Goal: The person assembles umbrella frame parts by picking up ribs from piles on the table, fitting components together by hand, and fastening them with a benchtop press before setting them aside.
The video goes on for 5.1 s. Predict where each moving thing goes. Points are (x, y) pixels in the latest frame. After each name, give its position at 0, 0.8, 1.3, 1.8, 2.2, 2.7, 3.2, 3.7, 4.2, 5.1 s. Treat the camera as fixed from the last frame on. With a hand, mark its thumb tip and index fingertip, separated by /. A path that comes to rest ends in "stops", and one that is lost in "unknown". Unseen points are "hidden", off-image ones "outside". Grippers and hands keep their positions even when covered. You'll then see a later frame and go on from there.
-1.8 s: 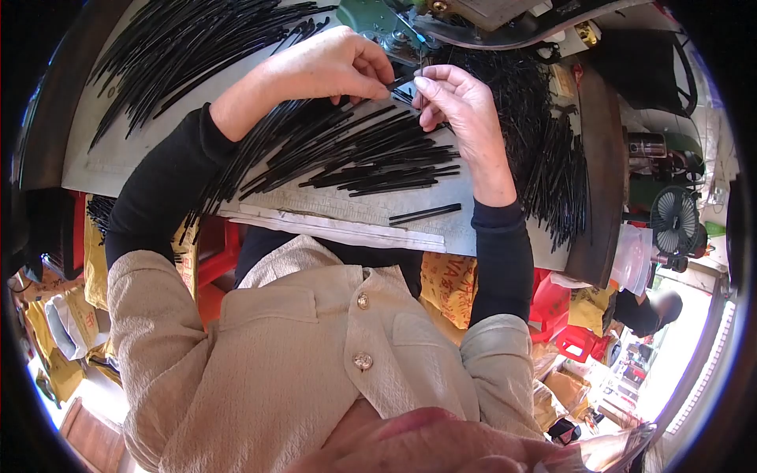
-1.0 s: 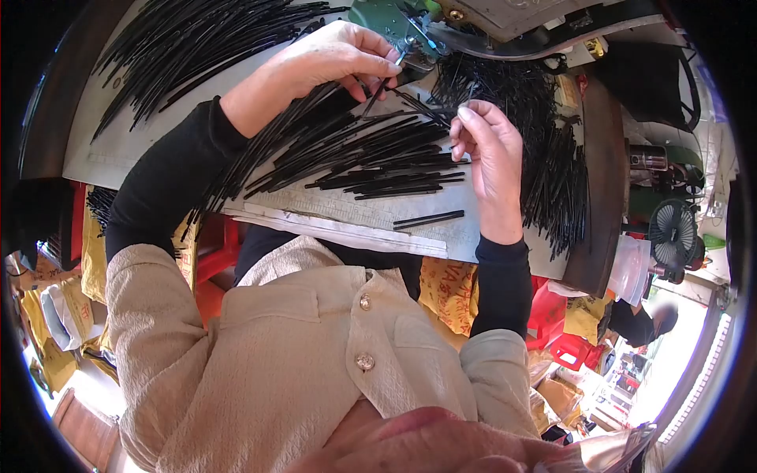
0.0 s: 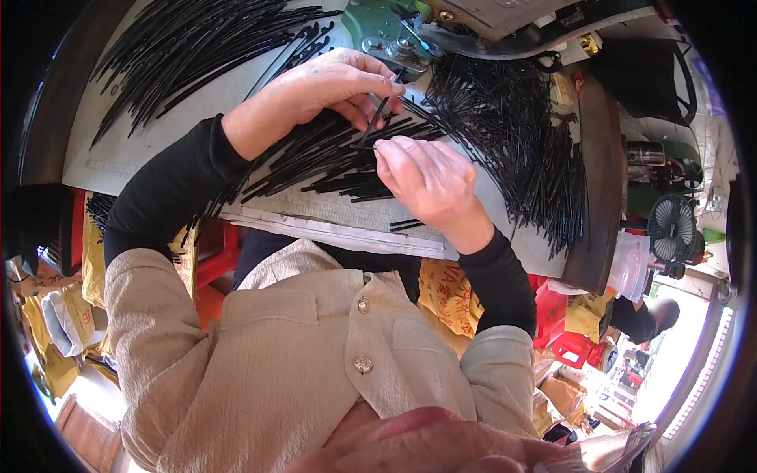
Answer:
short black umbrella rib: (381, 109) (374, 84) (365, 68) (364, 66) (364, 66) (361, 57) (363, 56) (362, 50) (363, 45) hidden
thin dark metal rod: hidden hidden (412, 84) (413, 82) (413, 81) (414, 69) (414, 64) (413, 57) (413, 55) hidden
left hand: (407, 89)/(399, 100) (395, 79)/(393, 81) (391, 56)/(387, 73) (388, 54)/(390, 66) (388, 54)/(390, 68) (390, 45)/(382, 61) (390, 40)/(383, 59) (397, 36)/(391, 45) (393, 33)/(379, 51) (339, 25)/(349, 24)
right hand: (388, 153)/(389, 144) (401, 112)/(406, 101) (414, 103)/(413, 99) (416, 102)/(413, 99) (416, 98)/(413, 95) (416, 90)/(414, 87) (417, 83)/(415, 81) (417, 76)/(414, 75) (417, 74)/(414, 73) (446, 85)/(440, 80)

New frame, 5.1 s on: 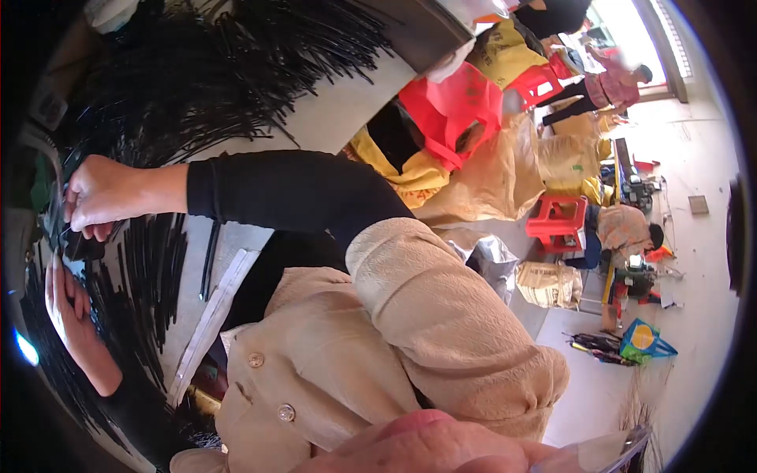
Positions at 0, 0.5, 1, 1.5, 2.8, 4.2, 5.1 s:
short black umbrella rib: hidden hidden hidden (73, 243) (77, 241) (79, 236) (79, 224)
left hand: (57, 272)/(59, 253) (61, 273)/(65, 253) (64, 265)/(69, 249) (68, 259)/(72, 245) (77, 257)/(83, 244) (81, 258)/(89, 250) (83, 260)/(88, 249)
right hand: (80, 228)/(80, 224) (71, 204)/(73, 205) (74, 214)/(75, 218) (73, 196)/(74, 202) unknown

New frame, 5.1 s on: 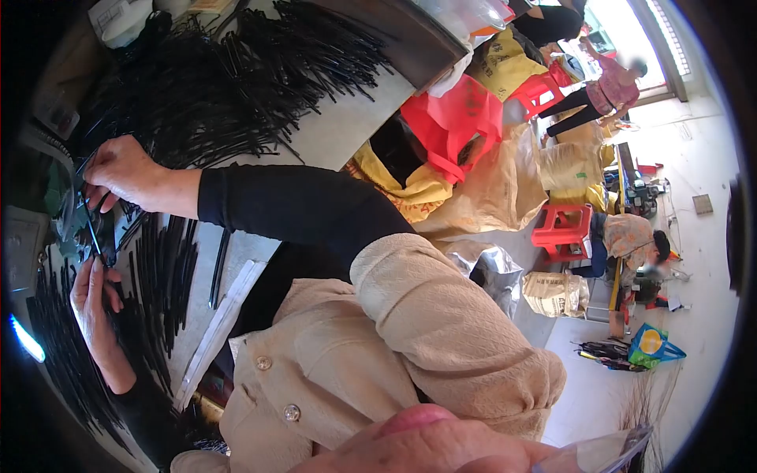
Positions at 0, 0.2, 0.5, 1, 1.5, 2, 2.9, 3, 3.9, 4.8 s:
short black umbrella rib: (92, 231) (95, 232) (95, 229) (101, 223) (107, 217) (105, 220) (102, 227) stops
left hand: (95, 265)/(100, 255) (97, 264)/(102, 255) (94, 261)/(103, 254) (97, 263)/(104, 255) (88, 274)/(97, 257) (104, 258)/(111, 248) (106, 265)/(114, 262) (108, 263)/(114, 260) (119, 267)/(121, 269) (120, 266)/(121, 267)
right hand: (89, 178)/(90, 180) (90, 171)/(90, 173) (90, 165)/(91, 167) (94, 165)/(90, 163) (87, 167)/(84, 166) (96, 160)/(93, 161) (92, 167)/(91, 168) (91, 166)/(90, 167) (90, 167)/(90, 168) (91, 171)/(89, 173)

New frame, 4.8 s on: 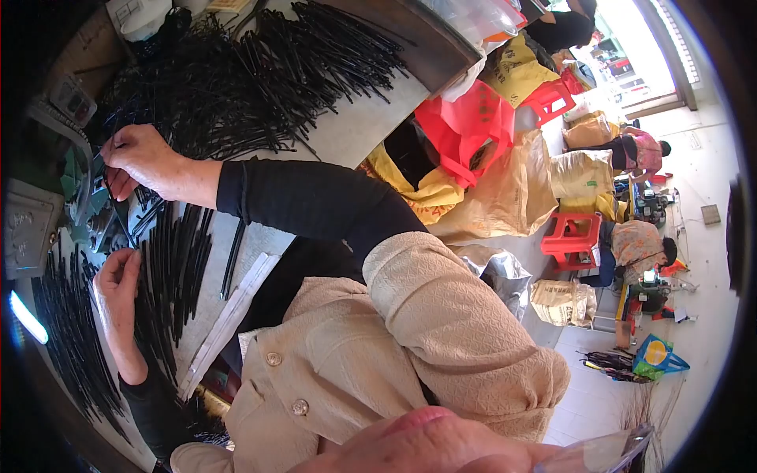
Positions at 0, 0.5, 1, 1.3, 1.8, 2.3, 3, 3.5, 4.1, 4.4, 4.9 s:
left hand: (133, 254)/(133, 254) (136, 256)/(134, 255) (136, 257)/(136, 254) (128, 254)/(130, 251) (126, 252)/(127, 248) (126, 252)/(127, 248) (122, 251)/(121, 238) (126, 254)/(119, 232) (124, 250)/(120, 235) (128, 251)/(123, 237) (128, 251)/(127, 239)
right hand: (110, 158)/(106, 161) (110, 162)/(107, 161) (109, 161)/(107, 164) (109, 160)/(108, 165) (110, 161)/(107, 162) (111, 162)/(107, 162) (111, 166)/(106, 166) (110, 171)/(105, 172) (107, 172)/(103, 174) stops

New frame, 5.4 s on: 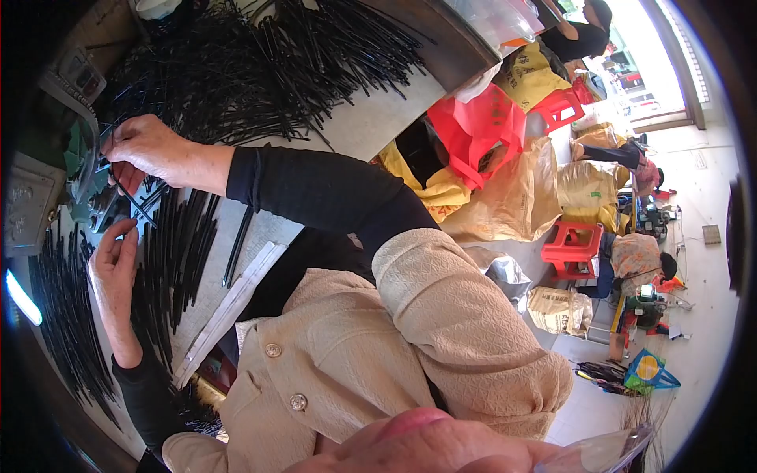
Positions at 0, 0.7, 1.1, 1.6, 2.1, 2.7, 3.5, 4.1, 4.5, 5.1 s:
left hand: (130, 232)/(130, 221) (131, 233)/(131, 222) (119, 231)/(112, 210) (120, 233)/(113, 210) (122, 234)/(117, 211) (118, 229)/(116, 212) (124, 234)/(117, 212) (121, 236)/(118, 215) (123, 232)/(121, 215) (117, 230)/(119, 225)
right hand: (113, 154)/(110, 158) (111, 158)/(109, 162) (111, 159)/(108, 164) (111, 162)/(108, 165) (111, 161)/(108, 164) (111, 160)/(109, 166) (111, 160)/(109, 166) (112, 160)/(108, 164) (110, 163)/(109, 169) (108, 171)/(109, 177)

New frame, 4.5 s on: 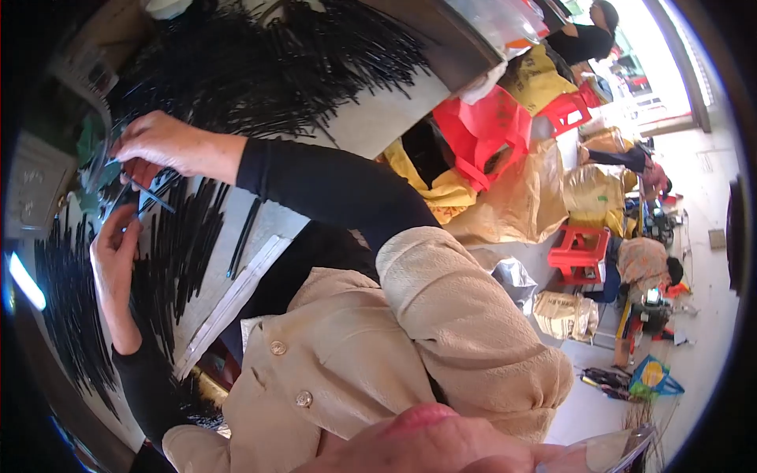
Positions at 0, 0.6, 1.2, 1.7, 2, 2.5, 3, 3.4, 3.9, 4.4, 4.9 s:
short black umbrella rib: (149, 194) (145, 197) (151, 202) (157, 202) (159, 199) (159, 202) (164, 200) (159, 191) (160, 193) (161, 195) (162, 205)
left hand: (131, 223)/(129, 206) (125, 221)/(126, 216) (128, 220)/(131, 217) (133, 219)/(135, 215) (133, 220)/(134, 217) (132, 218)/(133, 212) (137, 253)/(133, 236) (82, 299)/(79, 293) (96, 281)/(91, 274) (82, 281)/(66, 272) (84, 280)/(68, 274)
right hand: (120, 154)/(119, 160) (118, 163)/(119, 168) (116, 170)/(117, 180) (118, 177)/(119, 187) (118, 180)/(116, 189) (120, 190)/(115, 192) (111, 192)/(108, 196) (110, 181)/(111, 187) (121, 175)/(117, 182) (124, 178)/(121, 183) (110, 198)/(110, 200)

